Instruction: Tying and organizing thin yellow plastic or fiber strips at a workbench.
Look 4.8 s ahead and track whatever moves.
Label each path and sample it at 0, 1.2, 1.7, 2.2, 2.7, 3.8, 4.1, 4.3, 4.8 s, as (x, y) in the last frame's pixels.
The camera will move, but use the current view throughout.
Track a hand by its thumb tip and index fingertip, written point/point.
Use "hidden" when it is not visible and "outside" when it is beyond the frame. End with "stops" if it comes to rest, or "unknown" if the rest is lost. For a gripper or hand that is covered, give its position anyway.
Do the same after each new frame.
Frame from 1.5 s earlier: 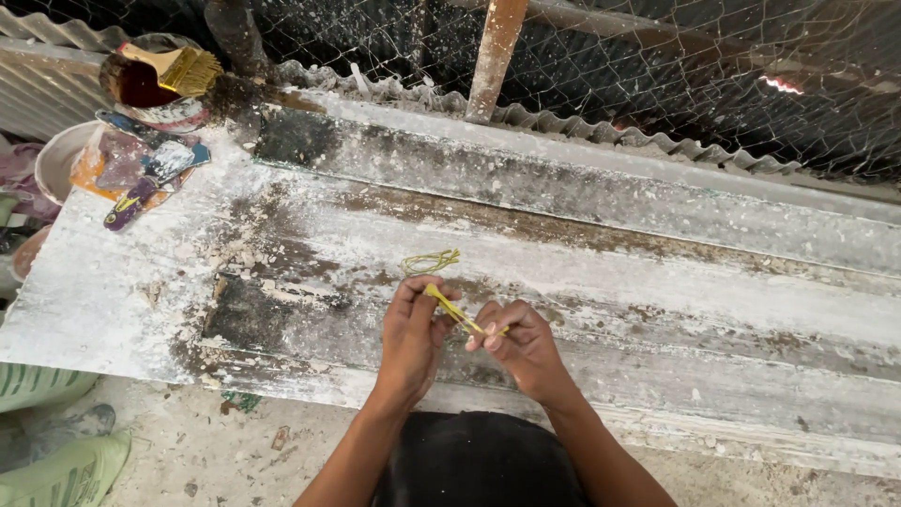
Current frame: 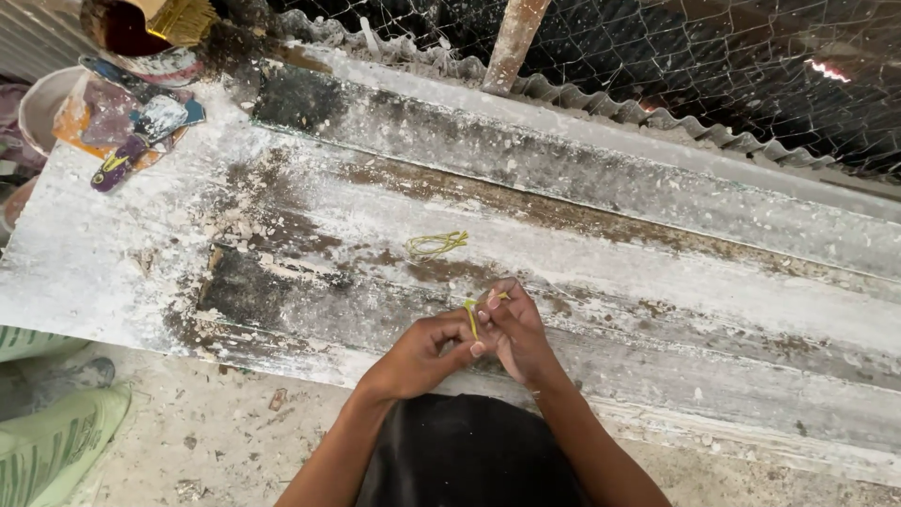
thin yellow strip loop: (476, 318) (435, 255) (435, 261) (435, 262) hidden hidden hidden hidden hidden
bunch of yellow strip loops: (436, 244) (436, 244) (436, 244) (437, 240) (430, 267) (468, 330) (547, 325) (598, 333) (775, 335)
left hand: (479, 349)/(487, 354) (419, 253)/(415, 231) (408, 249)/(411, 243) (408, 250)/(407, 234) (414, 257)/(422, 244) (476, 299)/(490, 287) (549, 286)/(575, 263) (588, 280)/(609, 265) (717, 301)/(735, 286)
right hand: (493, 304)/(495, 299) (448, 248)/(453, 248) (451, 260)/(455, 258) (448, 262)/(454, 261) (440, 271)/(452, 252) (520, 292)/(512, 271) (547, 306)/(532, 286) (588, 306)/(567, 291) (697, 316)/(692, 293)

